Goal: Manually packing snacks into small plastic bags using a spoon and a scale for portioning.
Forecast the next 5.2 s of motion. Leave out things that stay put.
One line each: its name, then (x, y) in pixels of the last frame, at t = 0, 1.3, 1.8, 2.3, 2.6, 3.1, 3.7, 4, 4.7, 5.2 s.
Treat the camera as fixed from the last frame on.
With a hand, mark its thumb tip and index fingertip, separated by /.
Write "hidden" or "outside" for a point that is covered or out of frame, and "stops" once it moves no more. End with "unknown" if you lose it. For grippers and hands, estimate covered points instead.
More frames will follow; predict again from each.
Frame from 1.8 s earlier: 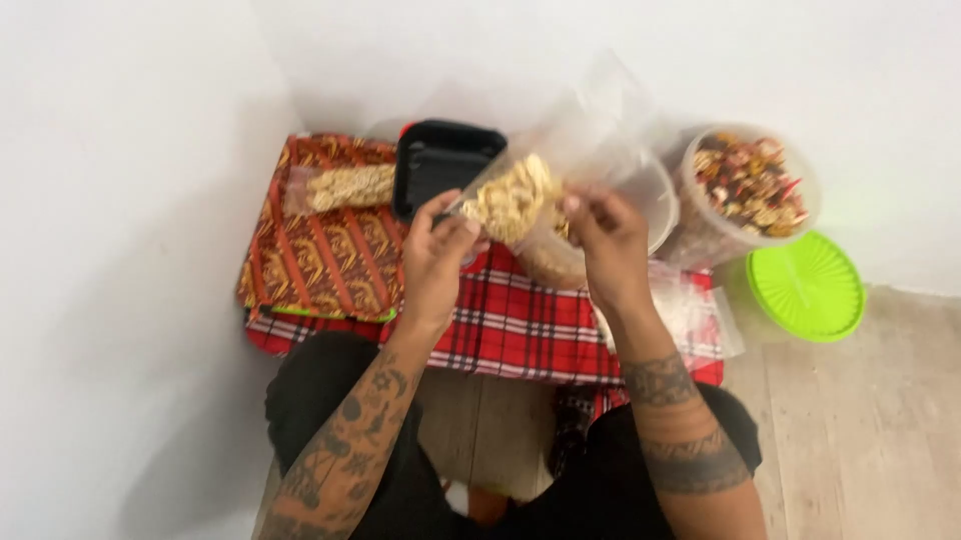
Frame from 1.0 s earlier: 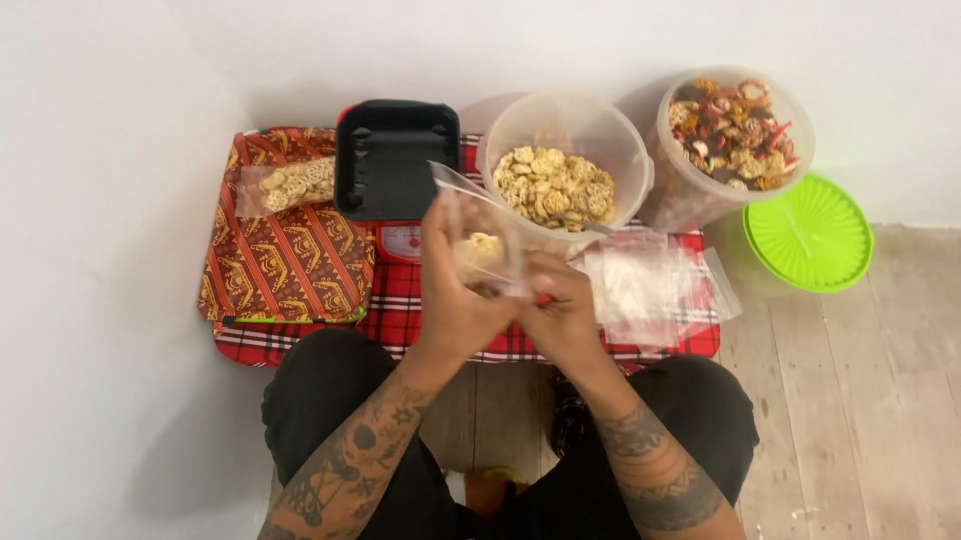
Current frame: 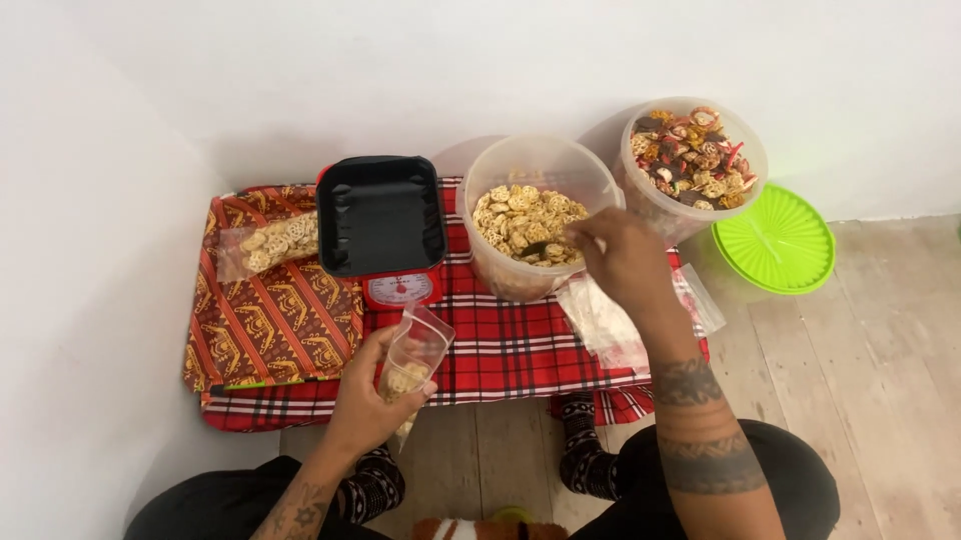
clear zip bag partly filled with yellow crackers: (411, 364) (463, 297) (428, 289) (431, 293) (425, 299) (443, 295) (461, 304) (471, 297) (476, 303) (469, 317)
metal spoon: (556, 243) (542, 199) (534, 204) (520, 218) (524, 219) (536, 211) (562, 208) (545, 240) (501, 298) (503, 293)
left hand: (430, 389)/(410, 329) (492, 316)/(454, 259) (456, 288)/(418, 246) (461, 291)/(424, 250) (453, 298)/(411, 249) (478, 318)/(428, 259) (496, 317)/(461, 278) (503, 317)/(465, 273) (509, 322)/(453, 269) (489, 345)/(445, 296)
right hand: (568, 235)/(570, 231) (560, 196)/(562, 196) (548, 200)/(544, 199) (532, 210)/(531, 217) (546, 202)/(540, 212) (572, 192)/(557, 206) (625, 177)/(606, 190) (599, 201)/(603, 166) (519, 294)/(502, 292) (528, 294)/(517, 290)

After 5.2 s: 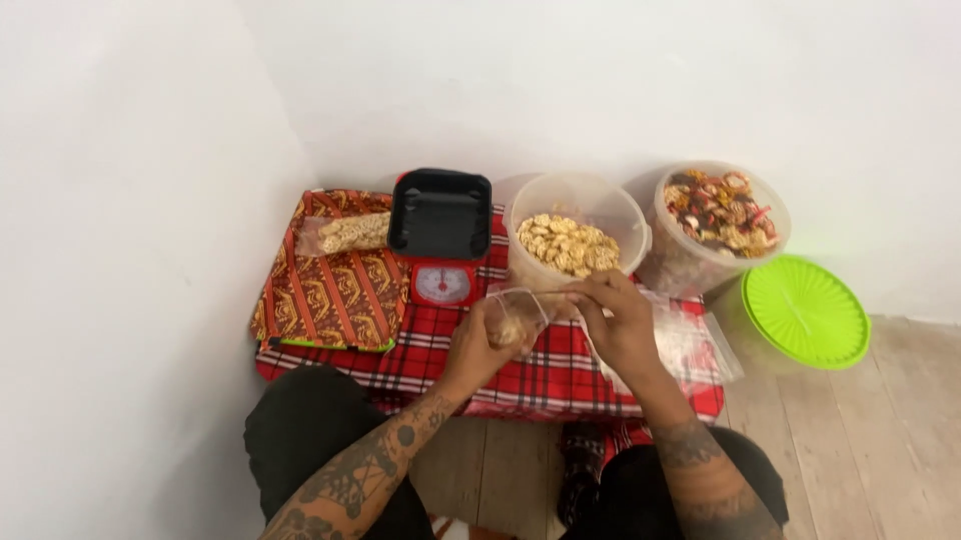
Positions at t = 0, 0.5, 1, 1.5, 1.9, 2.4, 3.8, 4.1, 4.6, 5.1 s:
clear zip bag partly filled with yellow crackers: (512, 322) (525, 328) (528, 326) (562, 334) (541, 318) (518, 308) (529, 276) (503, 267) (495, 254) (495, 252)
metal spoon: (550, 293) (553, 310) (554, 296) (605, 279) (614, 276) (563, 265) (602, 218) (619, 179) (595, 223) (584, 224)
left hand: (526, 349)/(494, 302) (523, 368)/(510, 341) (533, 363)/(530, 332) (558, 346)/(573, 337) (526, 272)/(548, 316) (513, 273)/(525, 312) (521, 275)/(535, 271) (501, 262)/(508, 260) (498, 249)/(507, 246) (477, 237)/(506, 247)
right hand: (570, 296)/(562, 291) (567, 304)/(562, 303) (584, 282)/(579, 281) (679, 248)/(664, 251) (682, 236)/(663, 247) (625, 232)/(615, 238) (689, 208)/(673, 209) (689, 172)/(678, 166) (613, 211)/(609, 209) (602, 205)/(594, 210)

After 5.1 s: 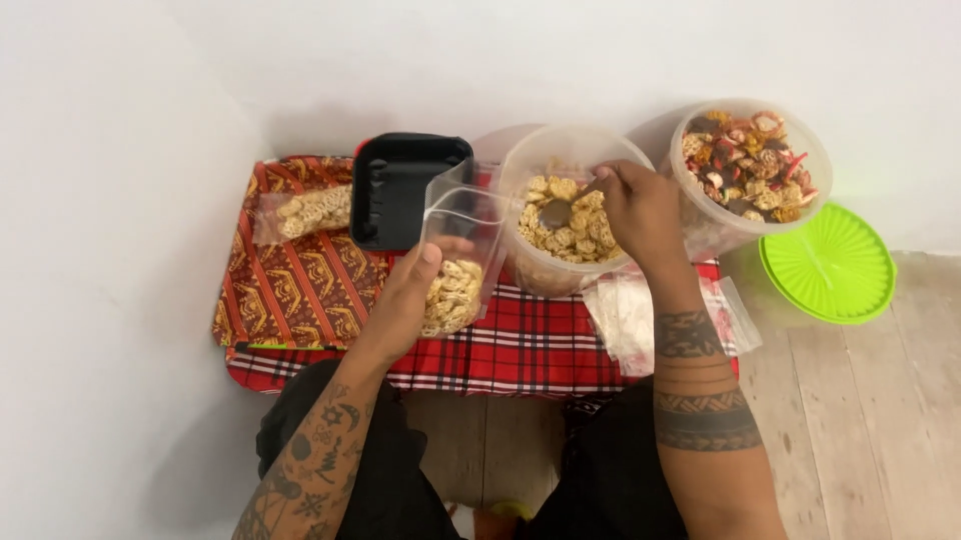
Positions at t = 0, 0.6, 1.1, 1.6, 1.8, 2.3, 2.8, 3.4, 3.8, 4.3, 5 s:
clear zip bag partly filled with yellow crackers: (459, 258) (472, 265) (478, 265) (482, 272) (482, 281) (490, 296) (494, 294) (497, 288) stops
metal spoon: (578, 197) (567, 207) (571, 208) (568, 213) (577, 206) (610, 180) (532, 233) (550, 231) (547, 225) (556, 228) (544, 243)
left hand: (431, 247)/(477, 243) (447, 254)/(483, 257) (455, 257)/(488, 260) (460, 262)/(489, 265) (455, 258)/(486, 274) (479, 264)/(496, 281) (493, 265)/(514, 279) (472, 268)/(507, 283) (480, 265)/(503, 278) (483, 271)/(503, 286) (481, 269)/(508, 289)
right hand: (600, 172)/(591, 177) (596, 180)/(584, 182) (604, 178)/(596, 183) (592, 186)/(582, 192) (608, 176)/(594, 181) (679, 150)/(656, 150) (565, 195)/(556, 204) (615, 184)/(592, 194) (616, 192)/(595, 198) (633, 191)/(609, 198) (599, 208)/(581, 217)

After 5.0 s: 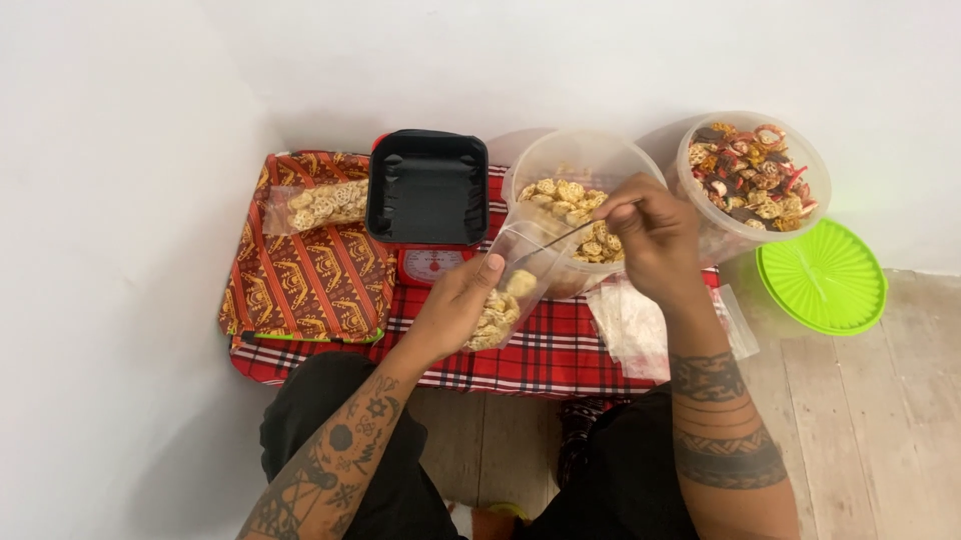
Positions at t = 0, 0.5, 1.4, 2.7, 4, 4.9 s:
clear zip bag partly filled with yellow crackers: (512, 279) (512, 276) (511, 280) (508, 275) (488, 252) (499, 297)
metal spoon: (557, 239) (564, 227) (580, 230) (573, 209) (574, 218) (620, 197)
left hand: (497, 261)/(520, 283) (494, 255)/(520, 272) (506, 262)/(515, 279) (480, 257)/(515, 247) (461, 241)/(487, 241) (478, 265)/(505, 292)
right hand: (612, 206)/(594, 215) (635, 199)/(608, 206) (644, 195)/(617, 205) (659, 184)/(625, 188) (597, 195)/(589, 195) (686, 166)/(672, 162)

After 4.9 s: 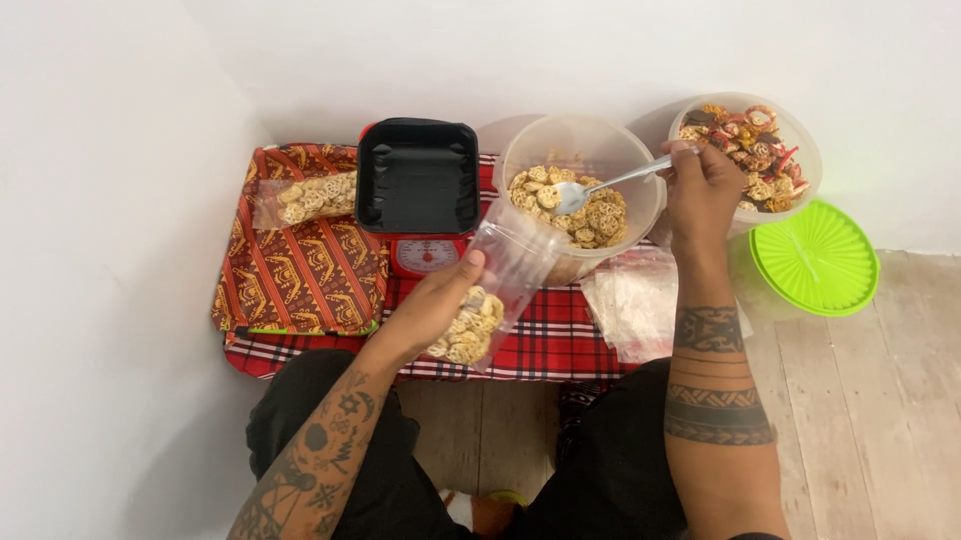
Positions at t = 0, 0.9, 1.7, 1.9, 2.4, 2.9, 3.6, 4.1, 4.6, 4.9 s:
clear zip bag partly filled with yellow crackers: (493, 285) (507, 294) (504, 267) (504, 259) (503, 269) (501, 270) (500, 263) (495, 269) (483, 264) (473, 270)
metal spoon: (613, 181) (601, 202) (544, 214) (576, 192) (557, 214) (546, 234) (565, 191) (541, 211) (519, 212) (542, 189)
left hand: (471, 253)/(499, 280) (494, 260)/(509, 278) (487, 246)/(512, 257) (486, 245)/(511, 256) (490, 246)/(511, 267) (492, 249)/(510, 269) (485, 242)/(509, 261) (476, 241)/(505, 248) (545, 296)/(448, 202) (505, 277)/(443, 212)
right hand: (679, 147)/(665, 144) (661, 154)/(649, 154) (594, 179)/(582, 182) (660, 150)/(639, 157) (610, 181)/(607, 197) (594, 186)/(583, 195) (644, 147)/(619, 160) (600, 160)/(583, 172) (545, 186)/(536, 187) (609, 163)/(599, 166)

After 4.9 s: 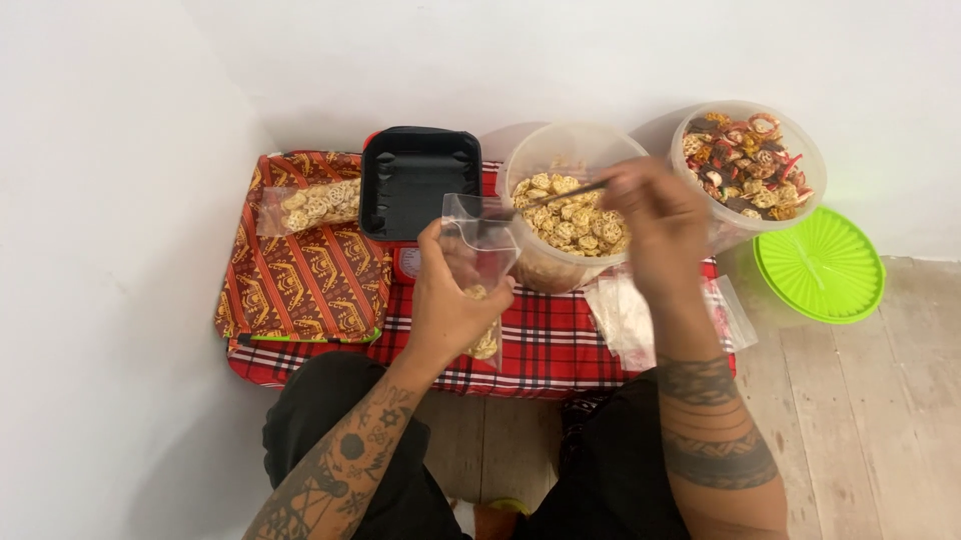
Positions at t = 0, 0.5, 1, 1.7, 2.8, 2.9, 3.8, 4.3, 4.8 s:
clear zip bag partly filled with yellow crackers: (480, 278) (471, 269) (475, 271) (476, 278) (485, 282) (479, 283) (502, 289) stops
metal spoon: (550, 198) (589, 202) (559, 216) (564, 215) (570, 213) (575, 212) (612, 204) (620, 204) (614, 213)
left hand: (512, 284)/(450, 220) (500, 273)/(447, 218) (500, 276)/(453, 209) (503, 263)/(463, 206) (514, 276)/(483, 213) (506, 277)/(483, 220) (532, 307)/(499, 264) (532, 312)/(501, 276) (532, 311)/(501, 276)
right hand: (617, 172)/(606, 175) (624, 174)/(621, 172) (577, 207)/(573, 200) (577, 196)/(575, 196) (597, 191)/(591, 188) (608, 187)/(599, 184) (674, 170)/(663, 165) (692, 166)/(679, 162) (678, 168)/(666, 164)

